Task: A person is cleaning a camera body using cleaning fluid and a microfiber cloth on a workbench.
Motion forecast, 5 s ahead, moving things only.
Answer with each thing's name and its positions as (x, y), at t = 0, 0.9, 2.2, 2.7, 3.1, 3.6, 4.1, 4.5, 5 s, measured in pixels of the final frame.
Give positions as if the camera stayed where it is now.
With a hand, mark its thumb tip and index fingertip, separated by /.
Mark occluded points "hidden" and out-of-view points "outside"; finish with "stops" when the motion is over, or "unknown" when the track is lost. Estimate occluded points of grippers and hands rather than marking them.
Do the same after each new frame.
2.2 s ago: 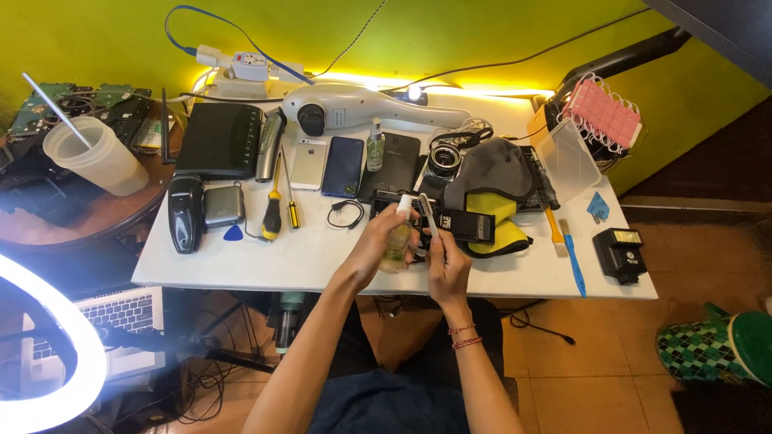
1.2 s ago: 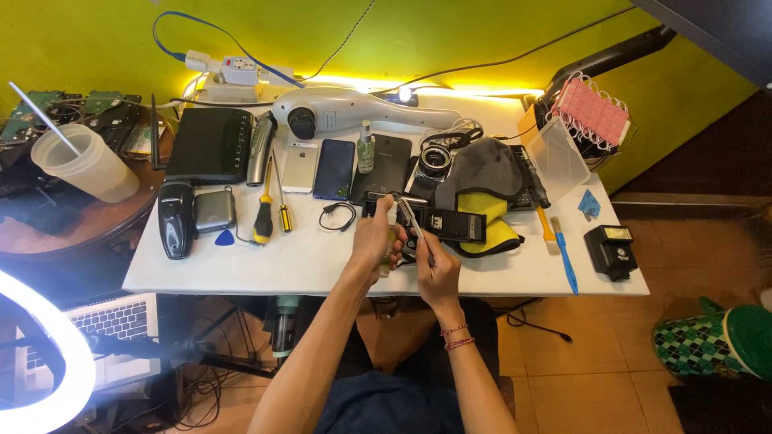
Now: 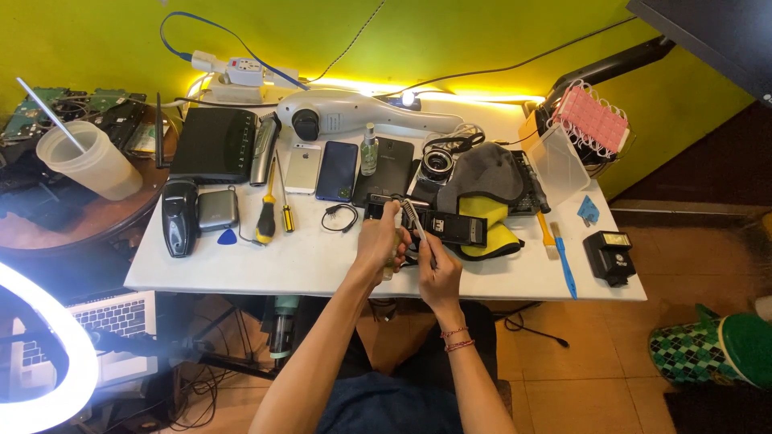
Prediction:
small clear spray bottle with white nozzle: (391, 241) (355, 226) stops
left hand: (400, 204)/(411, 243) (377, 219)/(370, 223) (371, 231)/(355, 217) (372, 229)/(357, 217) (373, 231)/(357, 217) (375, 232)/(356, 217) (376, 231)/(361, 223) stops
right hand: (425, 241)/(412, 234) (432, 239)/(421, 230) (417, 232)/(412, 219) (426, 230)/(421, 217) (426, 234)/(422, 221) (422, 238)/(420, 224) (410, 240)/(407, 224) (430, 242)/(426, 229) (420, 242)/(414, 230)

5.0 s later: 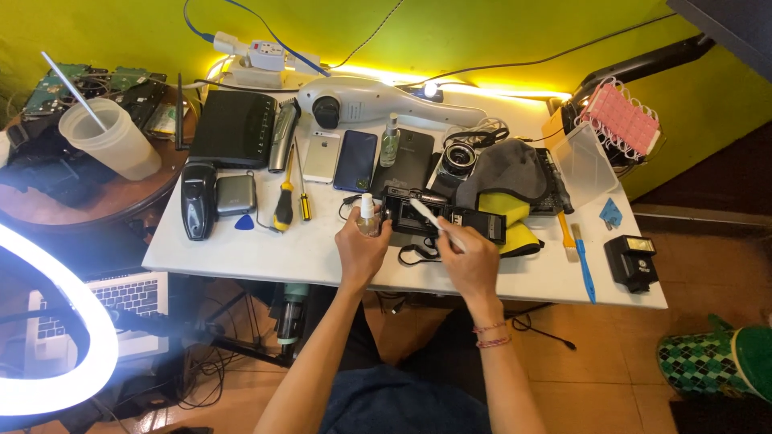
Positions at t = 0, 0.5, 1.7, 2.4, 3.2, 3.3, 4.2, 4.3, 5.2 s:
white toothbrush: (433, 221) (417, 209) (391, 203) (394, 219) (396, 211) (395, 207) (416, 232) (420, 234) (422, 241)
right hand: (438, 237)/(432, 224) (428, 224)/(422, 210) (397, 223)/(395, 209) (400, 234)/(396, 221) (405, 230)/(400, 216) (404, 223)/(401, 208) (422, 246)/(418, 229) (428, 251)/(422, 233) (429, 253)/(425, 238)

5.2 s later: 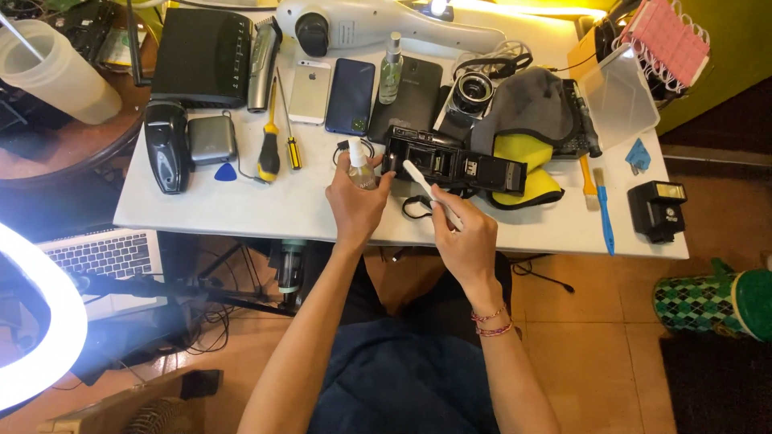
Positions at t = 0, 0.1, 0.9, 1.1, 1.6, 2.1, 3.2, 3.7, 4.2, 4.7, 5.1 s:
small clear spray bottle with white nozzle: (359, 166) (359, 168) (363, 175) (362, 175) (363, 181) (363, 179) (360, 173) (360, 167) (310, 175) (319, 178) (318, 179)
white toothbrush: (428, 190) (449, 192) (435, 163) (455, 161) (444, 162) (441, 158) (441, 169) (467, 166) (418, 147) (409, 158) (409, 153)
black film camera with hinged back and strap: (423, 158) (422, 158) (424, 159) (422, 155) (421, 156) (422, 155) (423, 155) (420, 162) (373, 150) stops
left hand: (394, 175)/(370, 163) (394, 177)/(370, 164) (395, 176)/(373, 166) (394, 174)/(373, 166) (393, 177)/(374, 169) (391, 174)/(373, 172) (393, 171)/(374, 169) (393, 177)/(382, 176) (351, 175)/(333, 177) (355, 174)/(341, 182) (353, 175)/(340, 183)
right hand: (436, 204)/(432, 187) (455, 208)/(450, 192) (444, 192)/(440, 169) (459, 188)/(458, 164) (448, 189)/(448, 166) (445, 185)/(448, 162) (448, 194)/(447, 176) (449, 183)/(463, 183) (414, 166)/(418, 167) (420, 183)/(414, 165) (419, 175)/(414, 158)

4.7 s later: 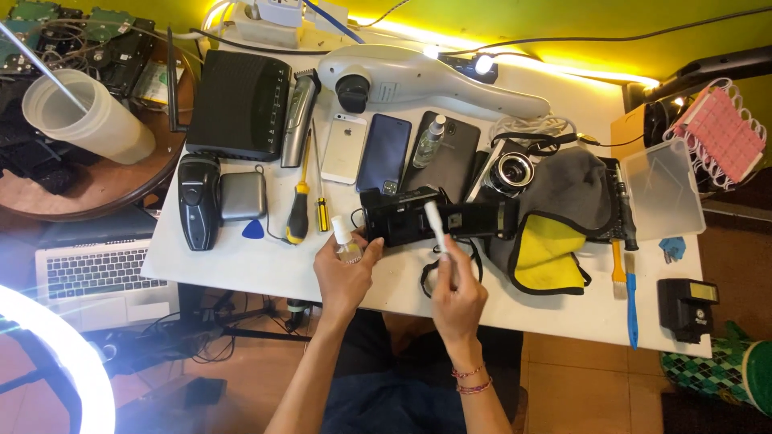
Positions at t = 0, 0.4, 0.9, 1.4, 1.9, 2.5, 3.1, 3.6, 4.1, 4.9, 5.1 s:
small clear spray bottle with white nozzle: (346, 244) (345, 244) (346, 243) (347, 244) (347, 245) (347, 241) (357, 217) (352, 225) (353, 227) (359, 222) (358, 221)
white toothbrush: (439, 234) (440, 229) (417, 226) (435, 206) (433, 217) (449, 220) (456, 199) (450, 205) (441, 205) (428, 211) (433, 205)
black film camera with hinged back and strap: (404, 218) (403, 216) (398, 212) (401, 216) (402, 216) (403, 214) (413, 192) (409, 200) stops
left hand: (383, 244)/(368, 249) (381, 243)/(367, 249) (380, 238)/(364, 246) (382, 240)/(367, 246) (385, 242)/(367, 247) (386, 239)/(368, 244) (394, 218)/(376, 220) (388, 231)/(370, 230) stops
right hand: (447, 261)/(444, 242) (448, 254)/(445, 236) (427, 250)/(421, 235) (443, 233)/(438, 217) (441, 242)/(435, 222) (440, 231)/(449, 213) (452, 204)/(455, 198) (459, 226)/(447, 237) (453, 221)/(448, 252) (439, 229)/(426, 216) (444, 219)/(432, 205)

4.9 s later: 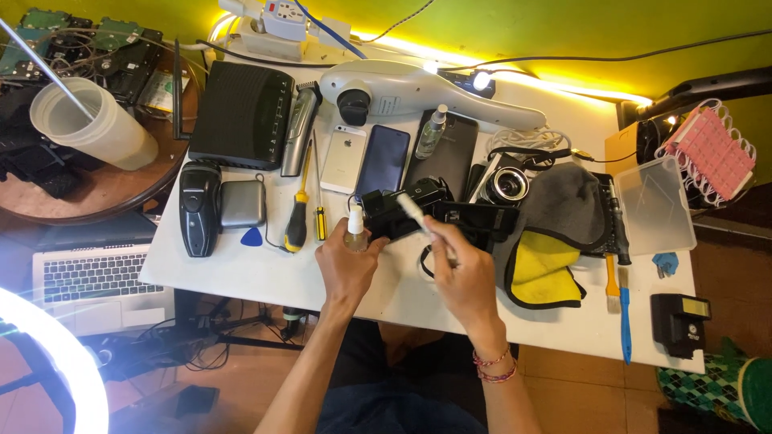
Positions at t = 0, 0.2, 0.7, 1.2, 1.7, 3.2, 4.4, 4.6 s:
small clear spray bottle with white nozzle: (356, 233) (355, 231) (337, 231) (317, 231) (319, 230) (343, 237) stops
white toothbrush: (423, 223) (429, 217) (417, 217) (442, 212) (415, 231) (415, 238) (431, 232) (431, 232)
black film camera with hinged back and strap: (405, 212) (405, 211) (395, 210) (379, 214) (380, 213) (403, 220) stops
left hand: (386, 241)/(368, 237) (387, 242)/(368, 236) (373, 235)/(354, 230) (355, 237)/(336, 232) (356, 236)/(337, 231) (382, 248)/(363, 230) stops
right hand: (434, 241)/(422, 228) (439, 232)/(428, 217) (428, 230)/(416, 214) (433, 231)/(447, 214) (416, 256)/(426, 251) (426, 256)/(418, 250) (437, 253)/(433, 247) (436, 252)/(430, 243)

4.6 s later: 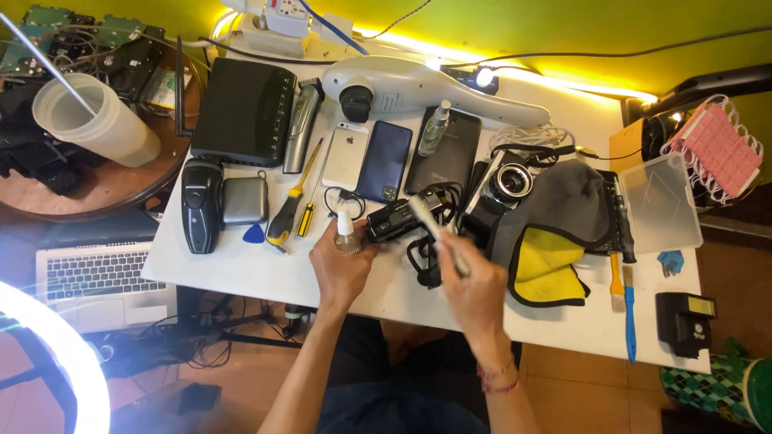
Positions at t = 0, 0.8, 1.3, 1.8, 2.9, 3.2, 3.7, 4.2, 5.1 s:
white toothbrush: (434, 228) (387, 229) (388, 226) (398, 222) (465, 204) (451, 216) (453, 217) (440, 220) (434, 215)
right hand: (439, 248)/(433, 239) (414, 224)/(400, 225) (418, 216)/(400, 220) (426, 216)/(412, 220) (472, 217)/(471, 206) (456, 232)/(453, 222) (459, 233)/(456, 222) (451, 238)/(446, 224) (440, 235)/(438, 216)

